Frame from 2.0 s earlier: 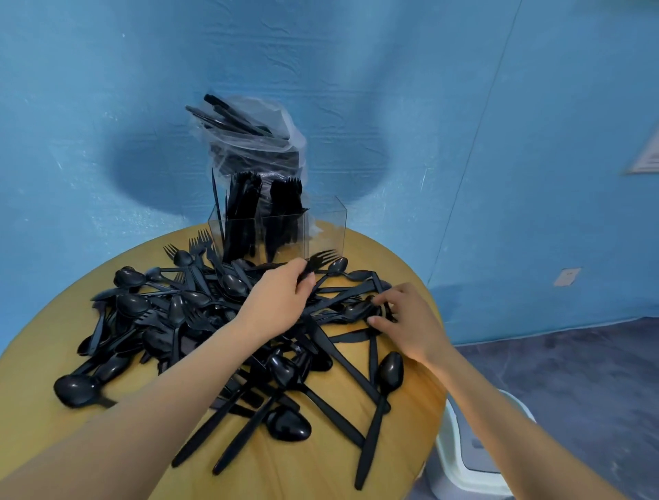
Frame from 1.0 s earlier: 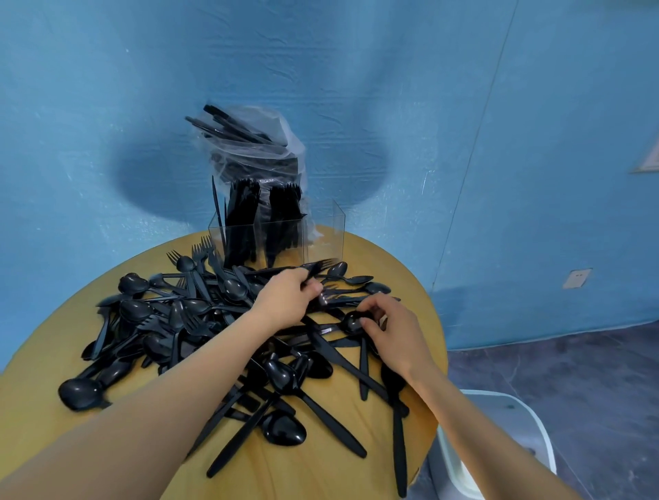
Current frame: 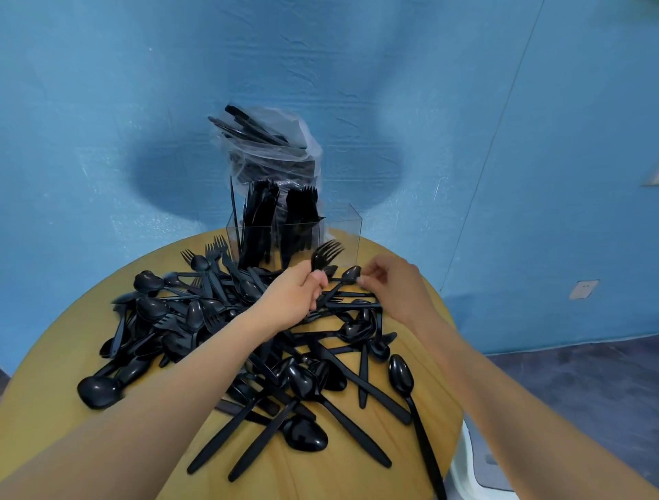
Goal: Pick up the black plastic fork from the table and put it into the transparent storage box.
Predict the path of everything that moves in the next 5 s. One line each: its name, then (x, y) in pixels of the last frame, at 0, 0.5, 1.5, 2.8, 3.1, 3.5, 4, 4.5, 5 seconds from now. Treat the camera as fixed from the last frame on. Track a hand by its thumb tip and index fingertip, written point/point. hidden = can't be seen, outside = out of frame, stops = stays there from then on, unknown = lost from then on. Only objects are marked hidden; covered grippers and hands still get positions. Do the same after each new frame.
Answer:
bunch of black plastic forks: (319, 262) (304, 264) (315, 250) (294, 249) (298, 254) (307, 272) (276, 261) (274, 264) (297, 268)
black plastic fork: (348, 305) (335, 310) (328, 269) (307, 277) (317, 277) (320, 273) hidden hidden hidden
left hand: (317, 268)/(326, 284) (300, 269)/(310, 286) (315, 256)/(327, 268) (296, 254)/(306, 270) (300, 262)/(316, 275) (305, 260)/(328, 272) (273, 261)/(295, 277) (270, 268)/(287, 285) (289, 260)/(305, 279)
right hand: (357, 275)/(359, 276) (352, 302)/(350, 300) (332, 216)/(339, 231) (313, 230)/(326, 213) (321, 226)/(326, 228) (316, 221)/(318, 224) (326, 254)/(324, 258) (345, 264)/(338, 261) (310, 242)/(304, 238)

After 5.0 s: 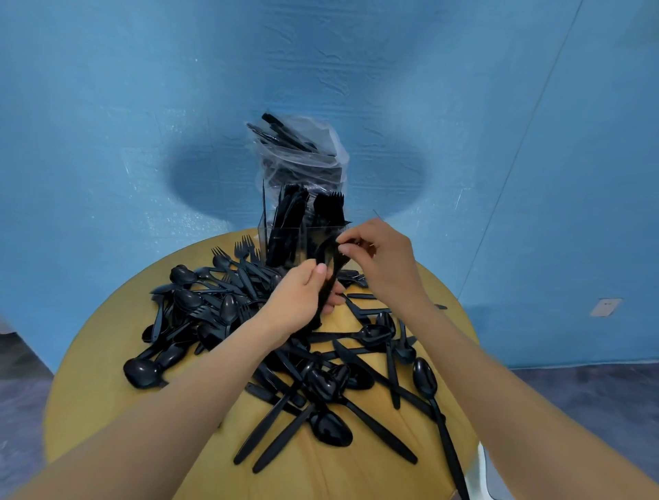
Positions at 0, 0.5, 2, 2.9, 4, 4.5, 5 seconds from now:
bunch of black plastic forks: (327, 268) (275, 272) (308, 248) (333, 265) (351, 199) (326, 219) hidden
black plastic fork: hidden hidden (362, 337) (331, 289) hidden hidden hidden
left hand: (320, 260)/(334, 279) (274, 275)/(290, 291) (311, 255)/(320, 263) (332, 263)/(346, 270) (301, 244)/(315, 215) (303, 245)/(316, 215) (291, 289)/(295, 266)
right hand: (342, 244)/(335, 240) (326, 310)/(324, 302) (333, 241)/(330, 239) (347, 239)/(351, 238) (380, 174)/(376, 175) (335, 209)/(332, 204) (330, 270)/(328, 259)

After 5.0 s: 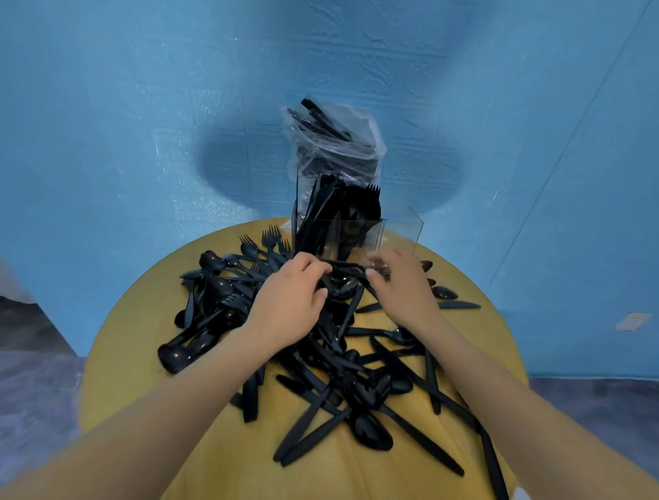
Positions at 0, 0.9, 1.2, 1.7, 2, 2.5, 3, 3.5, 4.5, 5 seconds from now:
bunch of black plastic forks: hidden hidden hidden hidden hidden hidden hidden (250, 305) (165, 290) (224, 303)
left hand: (329, 282)/(332, 259) (303, 384)/(303, 342) (299, 383)/(298, 343) (295, 378)/(298, 351) (295, 379)/(301, 353) (201, 349)/(196, 318) (225, 350)/(226, 322) (211, 339)/(208, 307) (160, 306)/(183, 301) (215, 305)/(240, 307)
right hand: (368, 266)/(365, 254) (362, 324)/(366, 299) (317, 348)/(325, 317) (375, 317)/(371, 303) (365, 323)/(362, 301) (239, 357)/(226, 333) (282, 317)/(290, 296) (297, 285)/(288, 281) (249, 280)/(240, 277) (227, 300)/(226, 296)

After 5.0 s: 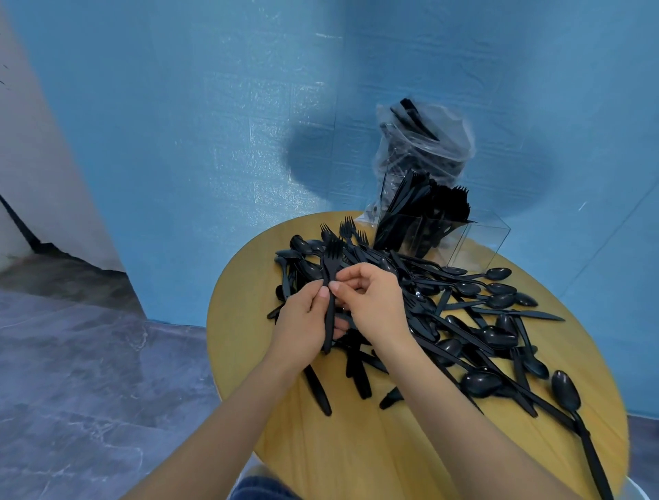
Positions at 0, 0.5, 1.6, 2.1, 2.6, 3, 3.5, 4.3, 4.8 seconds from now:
bunch of black plastic forks: (331, 283) (368, 271) (273, 252) (261, 252) (267, 253) stops
left hand: (323, 285)/(343, 289) (356, 279)/(378, 286) (270, 260)/(290, 264) (258, 257)/(272, 261) (264, 260)/(277, 264) (264, 259)/(277, 264) stops
right hand: (332, 281)/(334, 278) (424, 311)/(421, 298) (322, 280)/(320, 265) (342, 273)/(342, 270) (320, 296)/(310, 291) (338, 269)/(330, 261) (336, 260)/(334, 250) (342, 271)/(324, 271) (344, 256)/(339, 250)

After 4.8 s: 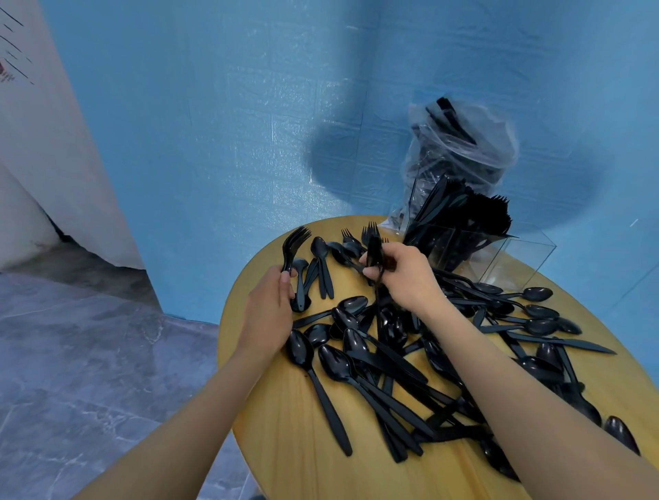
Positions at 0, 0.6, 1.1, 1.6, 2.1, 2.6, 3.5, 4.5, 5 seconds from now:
bunch of black plastic forks: (288, 261) (344, 228) (419, 272) (435, 265) (508, 229) (495, 228) hidden hidden hidden
black plastic fork: (376, 268) (393, 263) hidden hidden hidden hidden hidden hidden hidden
left hand: (285, 268)/(294, 278) (339, 233)/(352, 245) (418, 261)/(443, 270) (436, 253)/(458, 278) (475, 232)/(476, 228) (448, 247)/(470, 220) (331, 261)/(331, 243) (338, 257)/(340, 252) (334, 258)/(337, 253)
right hand: (367, 268)/(361, 261) (420, 264)/(406, 246) (433, 276)/(417, 258) (453, 233)/(459, 216) (554, 206)/(547, 209) (525, 192)/(521, 178) (367, 255)/(366, 246) (374, 249)/(368, 249) (360, 259)/(369, 256)

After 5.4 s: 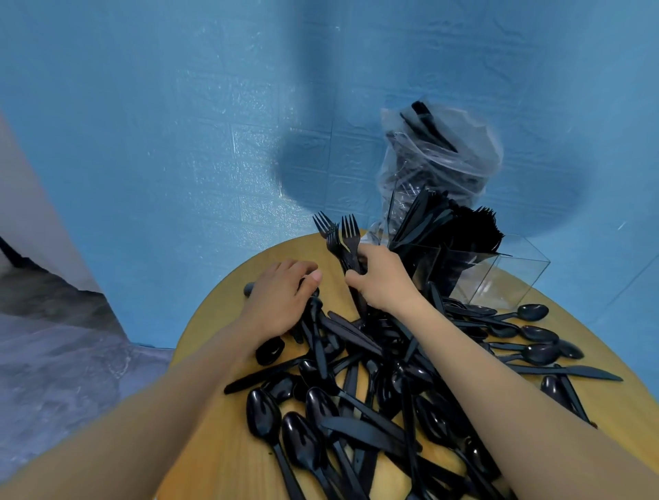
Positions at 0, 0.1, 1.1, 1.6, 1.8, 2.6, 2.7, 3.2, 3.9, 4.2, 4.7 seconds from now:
bunch of black plastic forks: (350, 263) (350, 262) (362, 244) (336, 262) (381, 284) (382, 290) (384, 294) (365, 326) (297, 350) (299, 341) (323, 312)
black plastic fork: hidden hidden hidden hidden hidden hidden hidden hidden (351, 378) (351, 378) (379, 330)
left hand: (319, 270)/(317, 264) (332, 254)/(335, 254) (354, 220)/(371, 214) (336, 235)/(351, 244) (387, 260)/(401, 268) (385, 265)/(402, 283) (389, 265)/(411, 287) (366, 290)/(385, 309) (292, 310)/(312, 329) (295, 303)/(316, 322) (325, 284)/(341, 291)
right hand: (348, 272)/(344, 266) (348, 270)/(342, 263) (375, 265)/(366, 260) (418, 252)/(422, 236) (407, 242)/(429, 234) (419, 294)/(415, 286) (414, 298)/(408, 295) (414, 336)/(384, 318) (421, 340)/(411, 330) (353, 304)/(343, 294) (400, 265)/(389, 269)

